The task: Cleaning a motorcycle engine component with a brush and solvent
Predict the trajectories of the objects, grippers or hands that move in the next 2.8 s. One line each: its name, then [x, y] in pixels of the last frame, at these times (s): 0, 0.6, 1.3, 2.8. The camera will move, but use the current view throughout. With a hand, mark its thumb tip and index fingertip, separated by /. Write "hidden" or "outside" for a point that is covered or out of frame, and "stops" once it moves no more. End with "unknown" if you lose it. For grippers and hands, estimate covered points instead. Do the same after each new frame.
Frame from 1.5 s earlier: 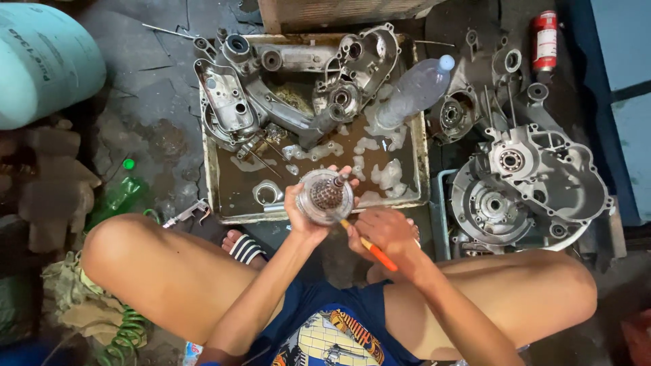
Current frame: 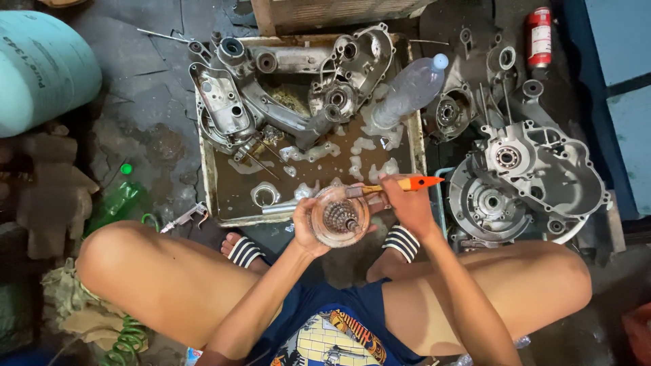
orange-handled brush: [395, 185] [388, 193] [383, 194] [349, 240]
left hand: [310, 204]/[359, 187] [323, 198]/[368, 193] [320, 194]/[360, 197] [314, 188]/[348, 186]
right hand: [384, 185]/[390, 204] [370, 193]/[383, 211] [366, 195]/[377, 210] [345, 226]/[351, 227]

